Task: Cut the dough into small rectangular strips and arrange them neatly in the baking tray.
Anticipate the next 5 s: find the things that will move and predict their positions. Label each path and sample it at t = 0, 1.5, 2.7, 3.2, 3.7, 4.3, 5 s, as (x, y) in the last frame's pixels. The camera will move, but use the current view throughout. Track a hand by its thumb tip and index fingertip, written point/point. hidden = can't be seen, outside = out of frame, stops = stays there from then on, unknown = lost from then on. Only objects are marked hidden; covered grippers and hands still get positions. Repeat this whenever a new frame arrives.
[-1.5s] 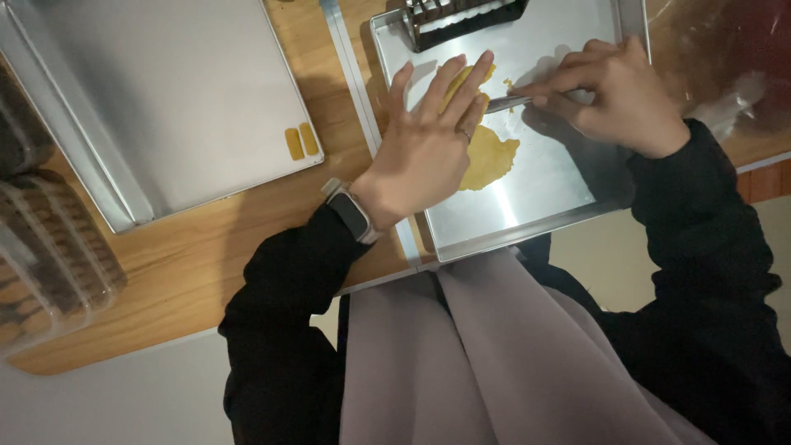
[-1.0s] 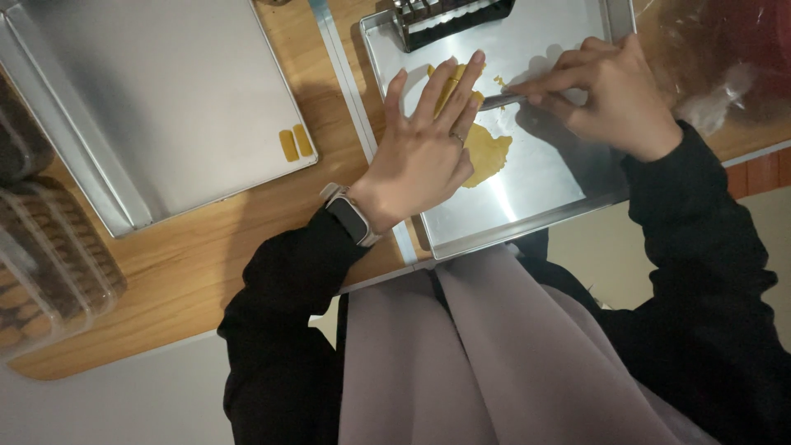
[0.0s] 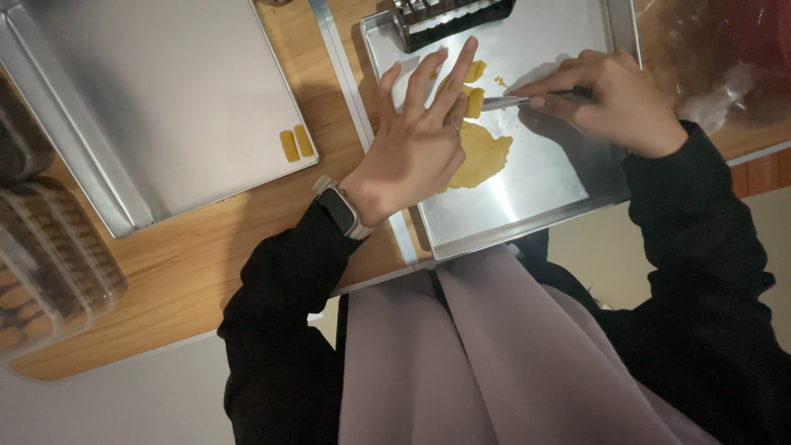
metal spoon: (536, 98) (549, 68) (572, 78) stops
small yellow dough strip: (475, 103) (510, 82) (537, 107) (563, 136) (563, 135) (561, 150) (555, 148)
left hand: (442, 123)/(447, 127) (507, 73)/(508, 68) (518, 92)/(538, 69) (503, 97)/(559, 85) (520, 104)/(558, 89) (526, 99)/(550, 105) (524, 109)/(564, 103)
right hand: (535, 103)/(515, 93) (567, 80)/(553, 59) (555, 131)/(560, 102) (560, 142)/(565, 113) (566, 155)/(567, 95) (543, 159)/(554, 108) (531, 162)/(532, 133)

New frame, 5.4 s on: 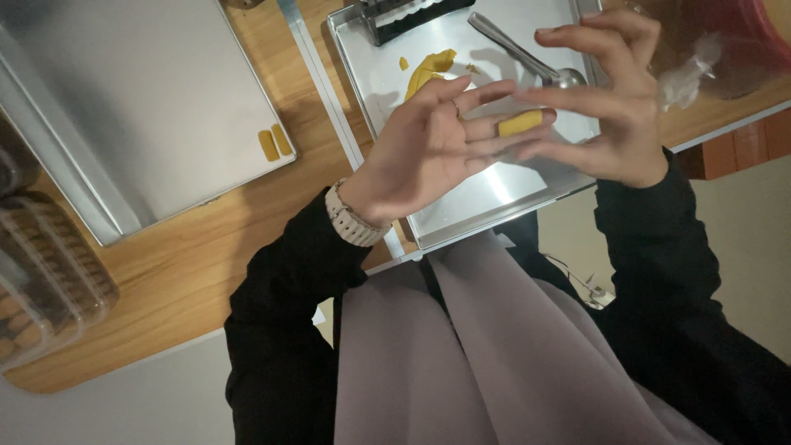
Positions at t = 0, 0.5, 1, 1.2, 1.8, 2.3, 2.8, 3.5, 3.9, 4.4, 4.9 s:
small yellow dough strip: (520, 122) (512, 111) (516, 91) (526, 111) (526, 133) (525, 133) (528, 130) (534, 122) (511, 117) (511, 117) (503, 117)
left hand: (475, 85)/(489, 94) (462, 74)/(511, 76) (427, 54)/(511, 51) (447, 69)/(519, 63) (469, 86)/(527, 76) (468, 91)/(519, 70) (467, 78)/(526, 82) (511, 123)/(518, 69) (506, 114)/(494, 47) (503, 115)/(495, 45) (504, 124)/(483, 43)
right hand: (515, 156)/(521, 94) (506, 174)/(511, 82) (486, 191)/(500, 129) (516, 181)/(555, 114) (526, 147)/(543, 104) (522, 140)/(529, 111) (510, 138)/(511, 110) (503, 127)/(523, 99) (524, 156)/(535, 79) (566, 120)/(535, 86) (554, 139)/(506, 96)

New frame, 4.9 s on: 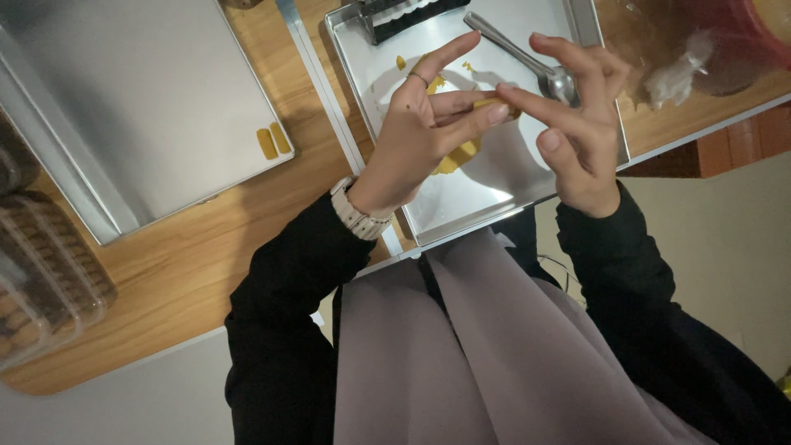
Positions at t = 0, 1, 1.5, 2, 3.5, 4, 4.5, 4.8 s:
small yellow dough strip: (499, 109) (529, 126) stops
left hand: (500, 114)/(479, 36) (484, 88)/(497, 92) (478, 85)/(500, 73) (483, 84)/(504, 70) (479, 84)/(518, 74) (466, 85)/(515, 73) (475, 82)/(470, 97) (474, 83)/(492, 88)
right hand: (549, 129)/(502, 89) (510, 140)/(513, 102) (511, 153)/(516, 97) (518, 126)/(563, 34) (505, 142)/(515, 107) (513, 148)/(523, 89) (520, 140)/(523, 107) (513, 141)/(517, 109)

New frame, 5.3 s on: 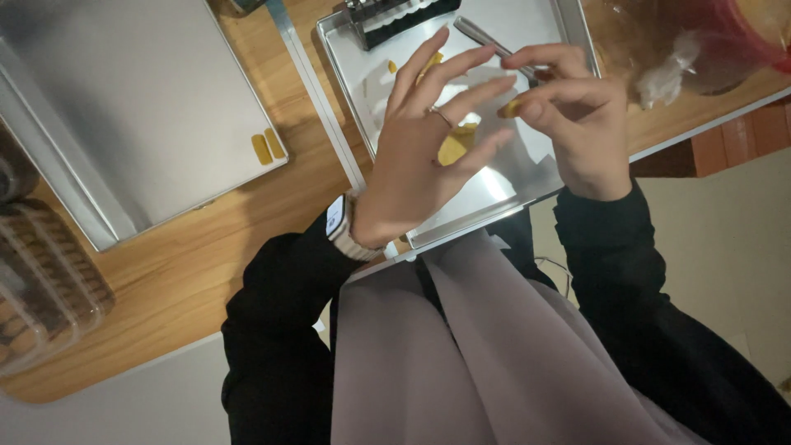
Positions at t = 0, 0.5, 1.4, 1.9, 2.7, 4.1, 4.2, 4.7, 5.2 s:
small yellow dough strip: (513, 109) (505, 110) (396, 129) (257, 125) (252, 159) (261, 148) (260, 148) (252, 147) (257, 153)
left hand: (511, 130)/(513, 79) (505, 138)/(512, 97) (389, 131)/(395, 149) (47, 173)/outside (39, 204)/(27, 178) (34, 199)/(31, 174) (34, 198)/(34, 173) (38, 200)/(36, 173) (40, 196)/(43, 171)
right hand: (520, 104)/(509, 104) (512, 114)/(497, 108) (407, 130)/(395, 134) (254, 123)/(253, 120) (242, 161)/(241, 157) (254, 150)/(254, 142) (253, 148)/(249, 143) (246, 141)/(233, 134) (260, 127)/(236, 135)

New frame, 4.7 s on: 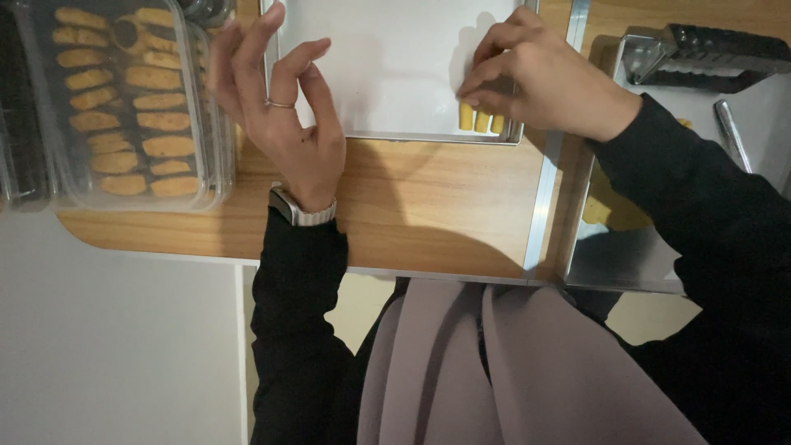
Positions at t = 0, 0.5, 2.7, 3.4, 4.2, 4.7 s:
metal spoon: (737, 145) (737, 145) (761, 169) (733, 203) (714, 196) (704, 208)
left hand: (295, 64)/(326, 40) (297, 60)/(326, 40) (553, 129)/(591, 105) (636, 166)/(660, 153) (620, 165)/(652, 154) (648, 165)/(652, 162)
right hand: (473, 107)/(464, 93) (497, 102)/(469, 96) (750, 190)/(754, 175) (738, 238)/(719, 202) (691, 245)/(699, 204) (670, 247)/(682, 211)

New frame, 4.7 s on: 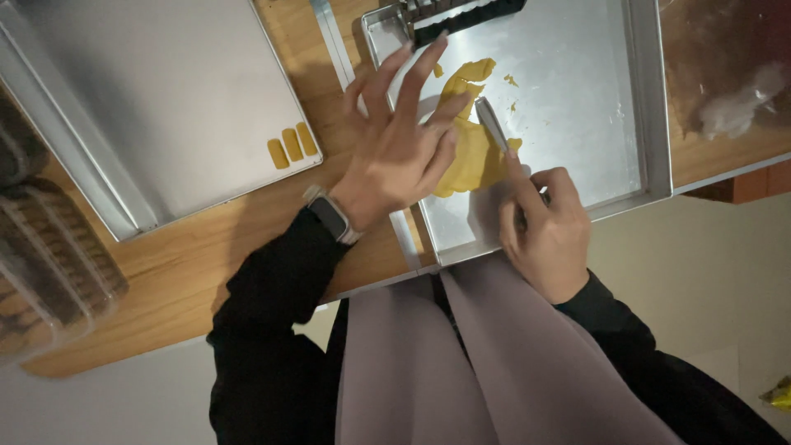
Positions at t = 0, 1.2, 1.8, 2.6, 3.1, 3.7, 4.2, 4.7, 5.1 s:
metal spoon: (507, 151) (492, 151) (506, 141) (501, 134) (525, 121) (534, 79) (558, 65) (540, 45) (510, 56)
ragged yellow dough scrap: (477, 69) (477, 69) (477, 69) (477, 69) (475, 64) (463, 48) stops
left hand: (449, 124)/(455, 118) (475, 87)/(487, 17) (474, 77)/(479, 48) (464, 80)/(472, 20) (470, 81)/(484, 100) (442, 78)/(471, 61) (425, 91)/(462, 82) (434, 78)/(437, 30) (410, 88)/(453, 79)
right hand: (522, 190)/(508, 154) (498, 189)/(492, 154) (512, 179)/(504, 142) (509, 174)/(500, 136) (546, 152)/(525, 116) (585, 101)/(537, 74) (607, 80)/(560, 57) (590, 20)/(559, 34) (562, 51)/(506, 45)

